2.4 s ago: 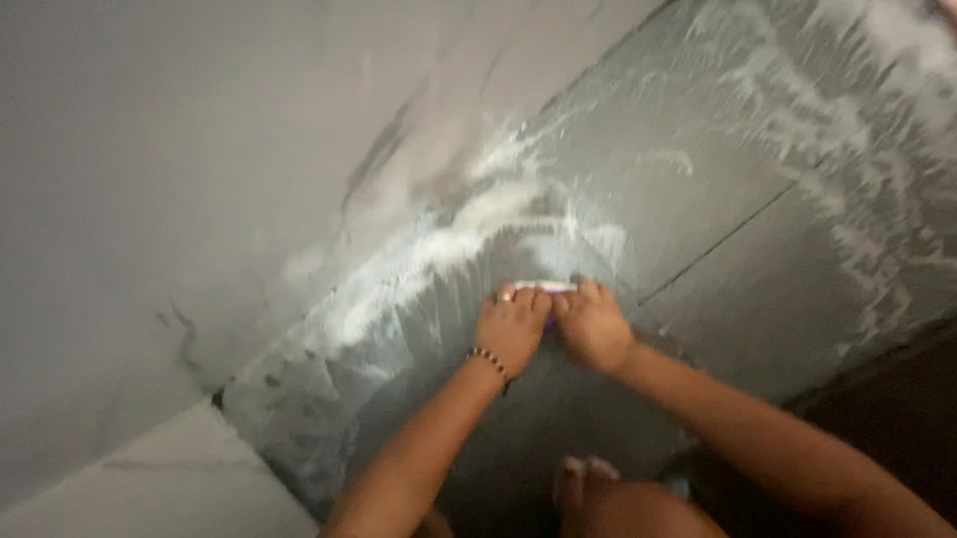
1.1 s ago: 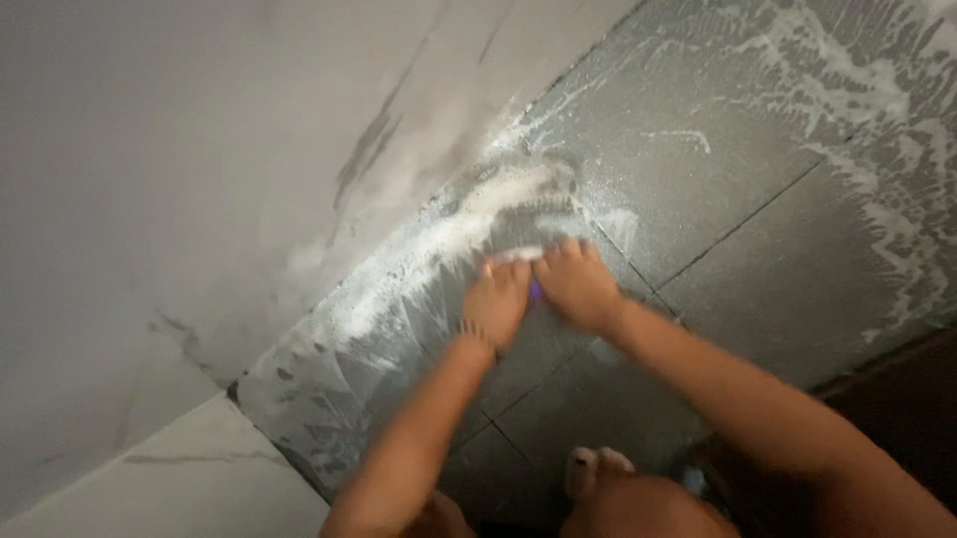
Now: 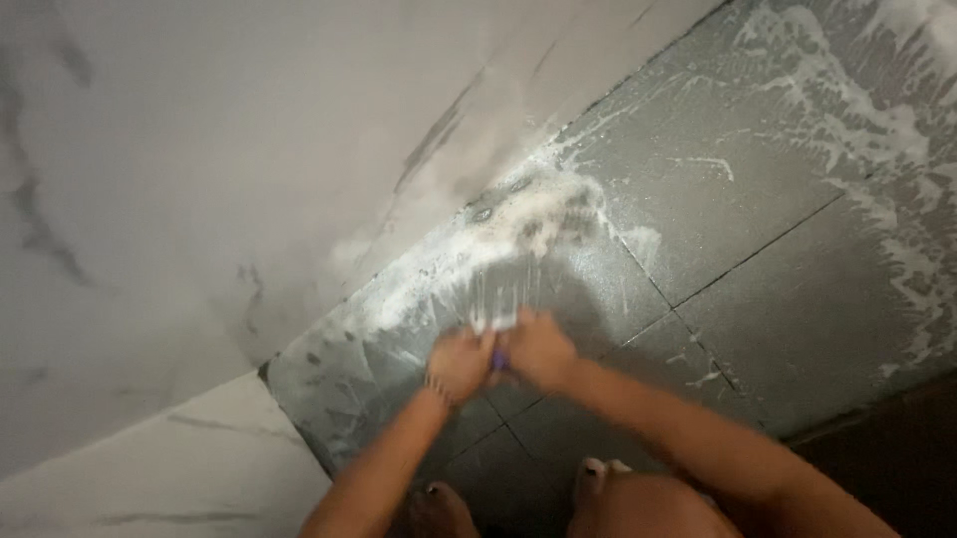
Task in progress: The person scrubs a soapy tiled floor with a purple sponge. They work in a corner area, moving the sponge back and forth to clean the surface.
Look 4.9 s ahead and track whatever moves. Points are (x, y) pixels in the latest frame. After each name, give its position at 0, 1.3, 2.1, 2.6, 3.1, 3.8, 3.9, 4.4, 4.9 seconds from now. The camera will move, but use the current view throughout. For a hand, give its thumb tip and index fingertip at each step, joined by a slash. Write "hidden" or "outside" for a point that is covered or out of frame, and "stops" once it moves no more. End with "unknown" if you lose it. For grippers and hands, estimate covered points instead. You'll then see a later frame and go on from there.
purple and white scrubbing sponge: (498, 341) (643, 220) (638, 228) (765, 170) (730, 206) (756, 197) (797, 152) (765, 208) (766, 218)
left hand: (502, 333)/(487, 334) (638, 220)/(634, 221) (626, 223)/(619, 225) (760, 166)/(756, 162) (729, 208)/(737, 202) (749, 197)/(750, 194) (799, 156)/(803, 151) (749, 212)/(746, 209) (753, 221)/(765, 216)
right hand: (503, 339)/(509, 351) (645, 248)/(642, 232) (642, 244)/(632, 241) (762, 197)/(759, 191) (724, 241)/(720, 244) (754, 226)/(755, 226) (782, 188)/(791, 186) (769, 226)/(760, 229) (748, 252)/(747, 248)

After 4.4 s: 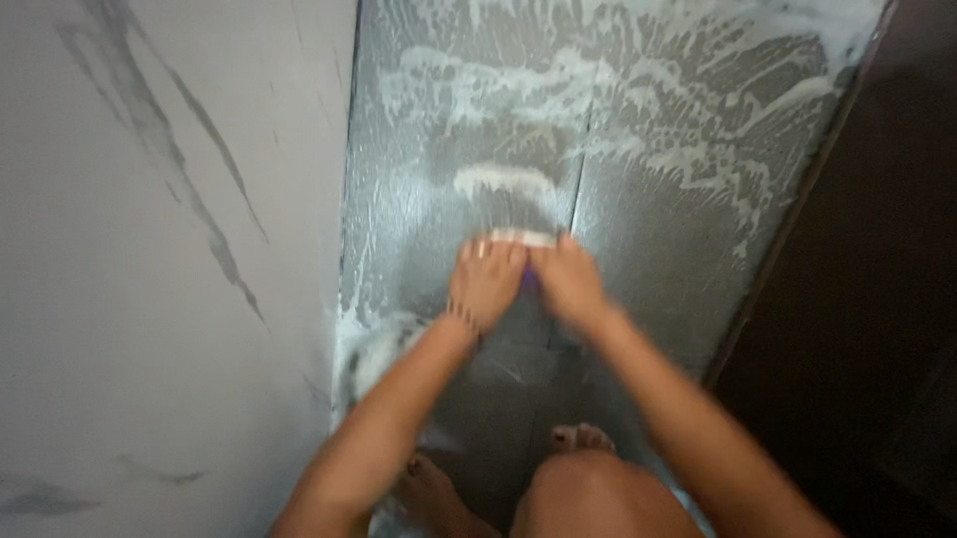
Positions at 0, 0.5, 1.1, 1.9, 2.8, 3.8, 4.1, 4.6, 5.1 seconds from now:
purple and white scrubbing sponge: (528, 254) (532, 270) (537, 273) (485, 247) (420, 162) (412, 236) (403, 211) (435, 218) (514, 234)
left hand: (519, 269)/(517, 263) (521, 289)/(527, 276) (524, 290)/(531, 272) (472, 269)/(484, 244) (413, 168)/(418, 145) (410, 246)/(413, 228) (399, 217)/(398, 209) (428, 224)/(427, 218) (507, 234)/(503, 230)
right hand: (540, 273)/(539, 274) (543, 306)/(542, 298) (552, 294)/(544, 294) (495, 244)/(496, 242) (432, 191)/(428, 170) (438, 262)/(428, 251) (418, 208)/(417, 192) (450, 227)/(456, 226) (524, 234)/(528, 238)

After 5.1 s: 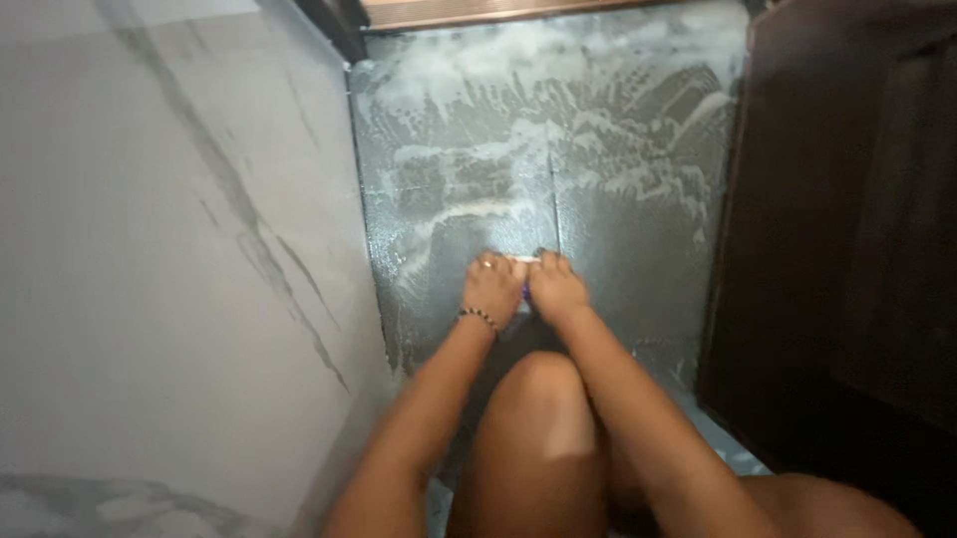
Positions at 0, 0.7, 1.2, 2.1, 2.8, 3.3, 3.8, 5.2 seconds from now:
purple and white scrubbing sponge: (525, 276) (548, 285) (566, 263) (576, 225) (579, 228) (569, 248) (573, 240) (571, 238)
left hand: (520, 278)/(516, 275) (543, 298)/(542, 296) (559, 275)/(561, 268) (569, 243)/(565, 234) (576, 226)/(574, 229) (570, 250)/(564, 250) (578, 239)/(573, 237) (571, 239)/(570, 241)
right hand: (532, 274)/(535, 276) (564, 298)/(564, 299) (576, 271)/(579, 275) (584, 232)/(585, 228) (587, 229)/(588, 229) (573, 250)/(577, 249) (576, 245)/(579, 245) (580, 247)/(580, 245)

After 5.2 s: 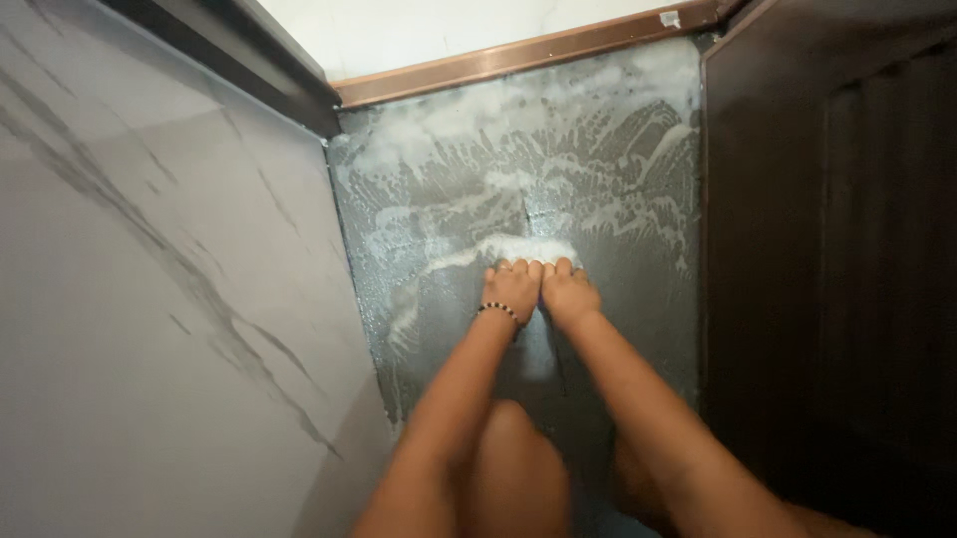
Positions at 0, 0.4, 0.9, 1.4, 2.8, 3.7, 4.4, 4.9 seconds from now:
purple and white scrubbing sponge: (540, 276) (534, 315) (528, 311) (511, 251) (499, 279) (499, 247) (497, 235) (506, 283)
left hand: (538, 278)/(538, 280) (528, 321)/(528, 321) (519, 317)/(515, 331) (514, 246)/(509, 251) (498, 288)/(493, 295) (502, 267)/(503, 275) (506, 232)/(507, 247) (507, 293)/(506, 308)
right hand: (551, 283)/(552, 280) (547, 325)/(550, 322) (536, 320)/(536, 316) (522, 258)/(524, 255) (515, 287)/(513, 284) (492, 299)/(483, 249) (502, 291)/(497, 227) (503, 318)/(499, 276)

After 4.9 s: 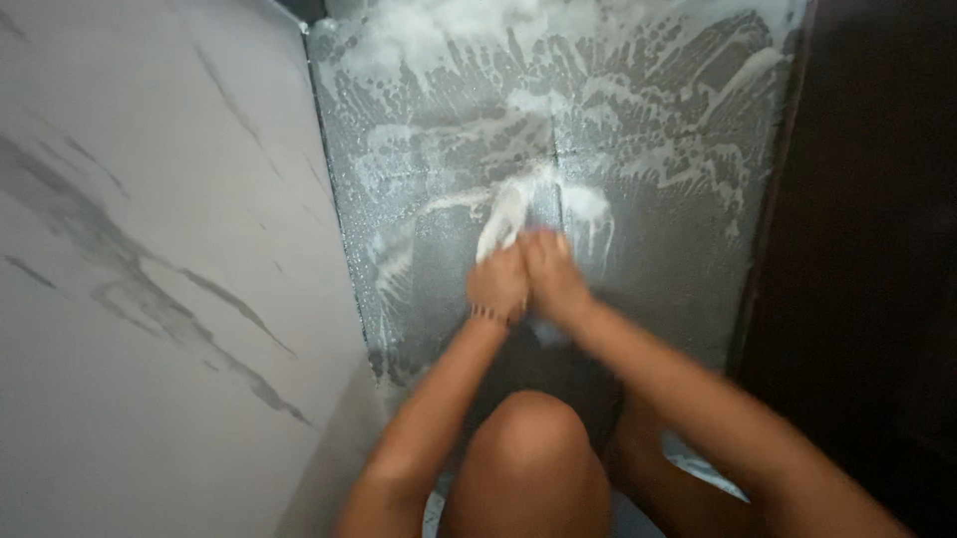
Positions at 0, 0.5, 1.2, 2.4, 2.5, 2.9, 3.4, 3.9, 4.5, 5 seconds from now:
purple and white scrubbing sponge: (522, 247) (497, 273) (467, 260) (414, 298) (399, 262) (410, 276) (422, 236) (459, 203) (487, 212) (518, 268)
left hand: (524, 259)/(519, 276) (500, 293)/(494, 306) (471, 284)/(461, 294) (430, 317)/(422, 328) (400, 281)/(399, 295) (419, 303)/(415, 309) (422, 256)/(419, 271) (459, 214)/(450, 231) (488, 217)/(485, 230) (530, 307)/(541, 281)
right hand: (514, 287)/(514, 236) (495, 319)/(496, 273) (473, 295)/(466, 268) (429, 324)/(417, 305) (407, 292)/(394, 274) (428, 302)/(415, 284) (433, 258)/(428, 243) (476, 234)/(471, 212) (493, 238)/(493, 216) (541, 282)/(534, 281)

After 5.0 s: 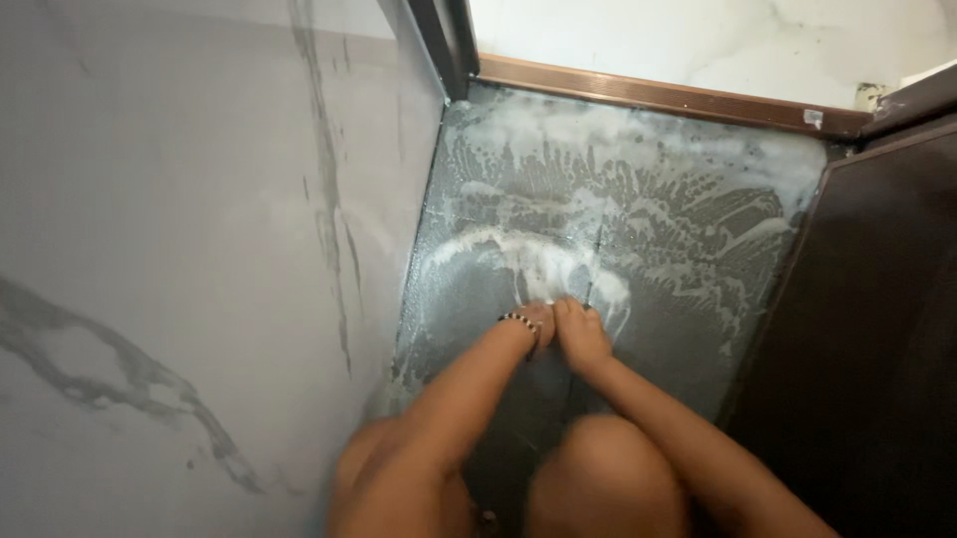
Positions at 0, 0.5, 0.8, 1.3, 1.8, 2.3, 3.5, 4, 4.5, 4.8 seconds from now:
purple and white scrubbing sponge: (550, 312) (553, 266) (554, 298) (571, 253) (583, 278) (580, 327) (597, 275) (598, 259) (576, 320) (589, 309)
left hand: (551, 346)/(564, 331) (553, 267)/(545, 259) (549, 299)/(547, 298) (566, 246)/(564, 249) (573, 279)/(574, 265) (574, 336)/(569, 337) (593, 282)/(590, 287) (597, 260)/(596, 265) (584, 354)/(573, 336) (599, 336)/(596, 319)
right hand: (566, 328)/(561, 326) (559, 275)/(557, 271) (563, 305)/(559, 300) (561, 269)/(568, 253) (584, 295)/(581, 278) (585, 339)/(587, 337) (593, 265)/(594, 274) (589, 257)/(593, 257) (563, 325)/(568, 325) (585, 323)/(590, 291)

